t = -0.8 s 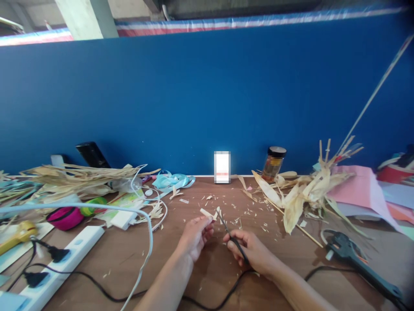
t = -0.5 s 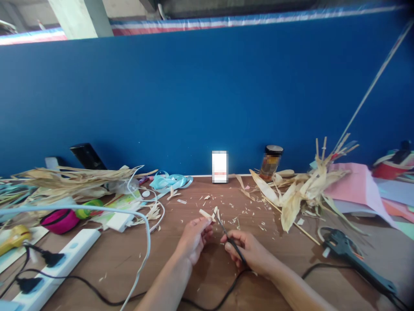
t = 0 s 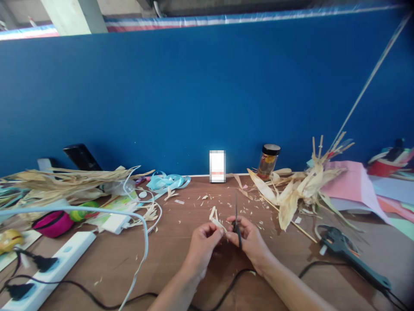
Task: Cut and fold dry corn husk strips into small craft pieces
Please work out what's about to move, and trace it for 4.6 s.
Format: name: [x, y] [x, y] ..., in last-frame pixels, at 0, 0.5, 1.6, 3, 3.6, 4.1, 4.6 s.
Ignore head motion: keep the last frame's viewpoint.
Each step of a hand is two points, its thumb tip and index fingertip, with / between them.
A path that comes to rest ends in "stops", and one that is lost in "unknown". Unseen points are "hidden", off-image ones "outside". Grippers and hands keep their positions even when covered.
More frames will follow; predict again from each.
black-handled scissors: [237, 225] [223, 232] [219, 234] [218, 235] [218, 235] [220, 235] [226, 238]
small folded corn husk piece: [216, 219] [209, 216] [207, 216] [205, 215] [205, 215] [204, 215] [209, 215]
left hand: [224, 230]/[223, 235] [213, 219]/[212, 222] [211, 218]/[212, 223] [208, 216]/[208, 221] [207, 217]/[208, 222] [208, 216]/[208, 219] [212, 218]/[212, 221]
right hand: [228, 236]/[230, 220] [220, 241]/[215, 240] [215, 243]/[212, 240] [214, 244]/[211, 243] [214, 244]/[212, 245] [215, 240]/[214, 242] [225, 246]/[222, 246]

